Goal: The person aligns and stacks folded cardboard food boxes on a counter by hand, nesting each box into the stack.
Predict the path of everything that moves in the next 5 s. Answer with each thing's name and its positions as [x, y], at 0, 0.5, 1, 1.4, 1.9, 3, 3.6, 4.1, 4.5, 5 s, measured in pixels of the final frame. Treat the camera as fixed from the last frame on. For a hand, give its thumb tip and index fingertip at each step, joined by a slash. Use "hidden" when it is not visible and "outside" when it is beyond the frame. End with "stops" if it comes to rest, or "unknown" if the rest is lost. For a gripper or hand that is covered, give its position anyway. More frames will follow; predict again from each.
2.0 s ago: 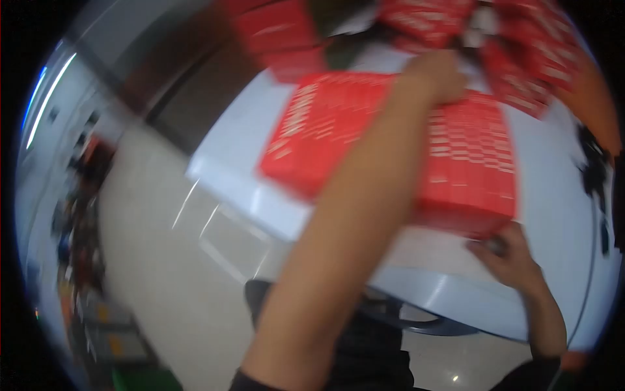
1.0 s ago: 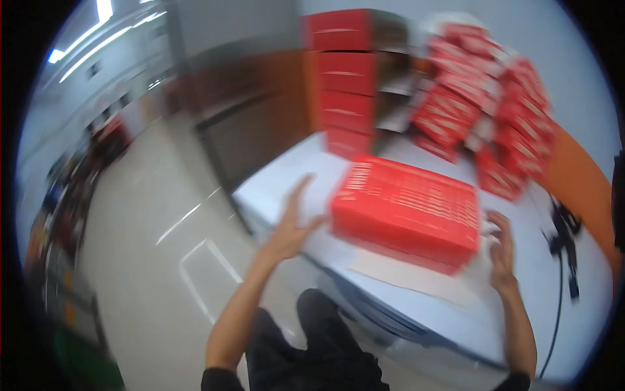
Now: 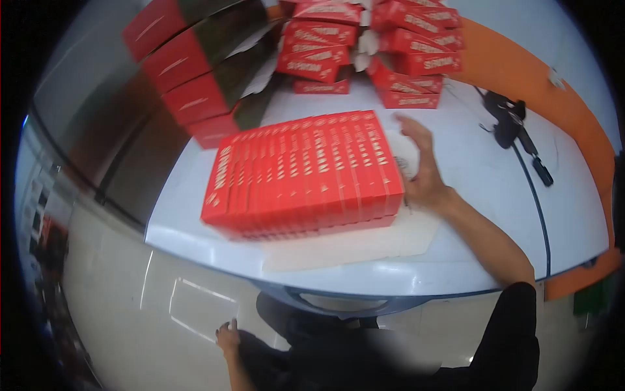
row of nested red food boxes: [303, 176] [305, 176] [302, 176] [305, 175] [308, 173] [312, 171] [313, 169] [316, 168] [313, 172] [305, 180]
right hand: [395, 159]/[402, 124] [370, 177]/[367, 144] [366, 184]/[348, 148] [385, 190]/[327, 144] [380, 150]/[322, 159] [299, 164]/[270, 164] [278, 164]/[252, 164] [271, 169]/[251, 165] [252, 164]/[222, 155] unknown

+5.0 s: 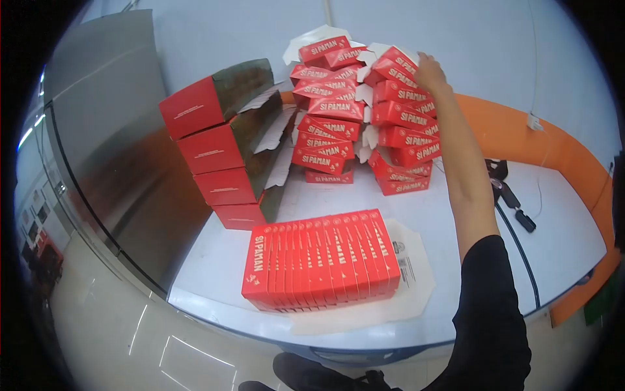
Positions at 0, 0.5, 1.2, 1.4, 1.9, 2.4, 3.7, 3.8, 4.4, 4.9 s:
row of nested red food boxes: [320, 260] [320, 260] [323, 258] [322, 257] [321, 259] hidden [321, 275] [319, 277] [323, 272] [323, 266]
red folded food box: [399, 48] [400, 33] [411, 243] [402, 247] [399, 256] [404, 258] [395, 259] [395, 260] [396, 254] [390, 255]

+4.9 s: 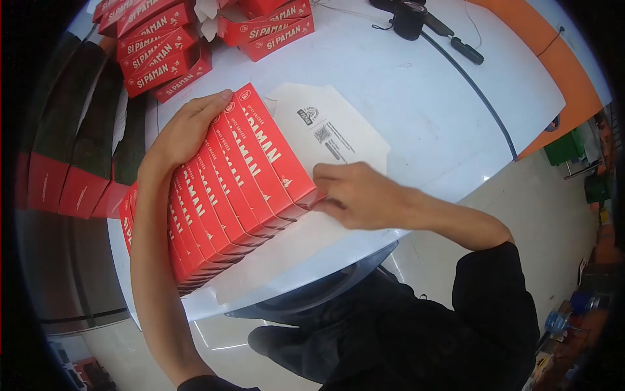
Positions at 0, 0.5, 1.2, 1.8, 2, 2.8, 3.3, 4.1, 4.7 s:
row of nested red food boxes: [220, 191] [211, 189] [206, 192] [196, 198] [199, 196] [211, 195] [210, 193] [215, 190] [217, 188]
left hand: [225, 89]/[230, 109] [226, 93]/[241, 85] [227, 97]/[247, 87] [243, 106]/[242, 81] [238, 105]/[238, 89] [221, 100]/[235, 98] [222, 100]/[235, 99] [221, 97]/[241, 88] [223, 98]/[239, 92]
right hand: [322, 207]/[318, 198] [307, 224]/[321, 209] [318, 217]/[316, 201] unknown

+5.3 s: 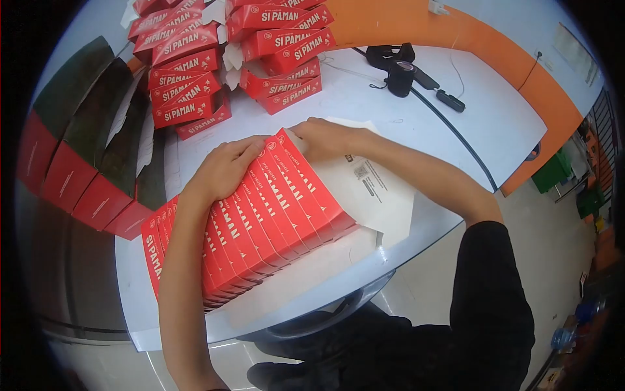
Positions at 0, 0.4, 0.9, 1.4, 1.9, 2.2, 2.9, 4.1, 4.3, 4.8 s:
red folded food box: [322, 179] [321, 178] [316, 177] [315, 179] stops
right hand: [299, 165]/[287, 143] [294, 167]/[287, 153] [297, 152]/[292, 127] [351, 224]/[352, 214] [339, 244]/[338, 235] [334, 243]/[336, 235] [325, 151]/[325, 169] [296, 111]/[284, 114] [287, 133]/[276, 146] [289, 134]/[281, 151]

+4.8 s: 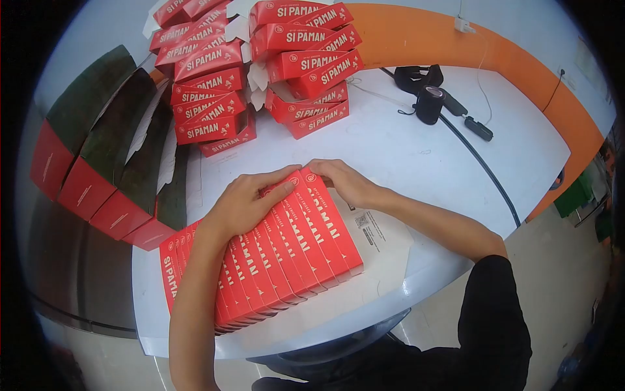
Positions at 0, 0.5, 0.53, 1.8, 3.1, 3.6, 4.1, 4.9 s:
row of nested red food boxes: [260, 249] [259, 249] [258, 249] [261, 253] [274, 235] [275, 235] [279, 231] [274, 247]
red folded food box: [285, 13] [281, 11] [282, 11] [375, 205] hidden hidden hidden [347, 210]
left hand: [291, 185]/[290, 169] [289, 186]/[293, 167] [289, 185]/[294, 165] [308, 173]/[312, 168] [324, 157]/[320, 162] [322, 158]/[318, 161] [326, 162]/[328, 165] [304, 163]/[310, 152]
right hand: [314, 168]/[305, 183] outside [289, 3]/outside [362, 191]/[354, 175] [325, 178]/[317, 161] [309, 177]/[302, 159] [318, 180]/[311, 159] [376, 262]/[382, 252]

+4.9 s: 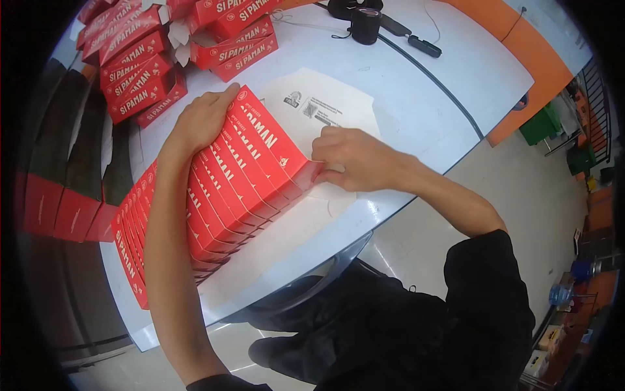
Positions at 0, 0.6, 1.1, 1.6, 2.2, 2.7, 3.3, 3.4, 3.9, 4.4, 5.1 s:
row of nested red food boxes: [215, 191] [214, 188] [208, 189] [205, 195] [205, 200] [207, 194] [210, 191] [211, 192] [213, 188] stops
red folded food box: outside outside outside outside outside [314, 124] [296, 119] [294, 118] [304, 121] [305, 120] [295, 120]
left hand: [227, 95]/[234, 86] [232, 90]/[238, 84] [238, 80]/[247, 93] [242, 81]/[246, 93] [237, 89]/[244, 95] [230, 95]/[241, 87] [237, 86]/[250, 82] [238, 87]/[249, 84] [241, 86]/[248, 88] stops
right hand: [320, 181]/[324, 169] [314, 200]/[300, 192] [311, 201]/[316, 193] [313, 89]/[301, 87] outside [290, 113]/[284, 105] [273, 104]/[258, 114] [272, 95]/[255, 110] [267, 117]/[257, 89] [261, 114]/[251, 94] [338, 175]/[316, 152]

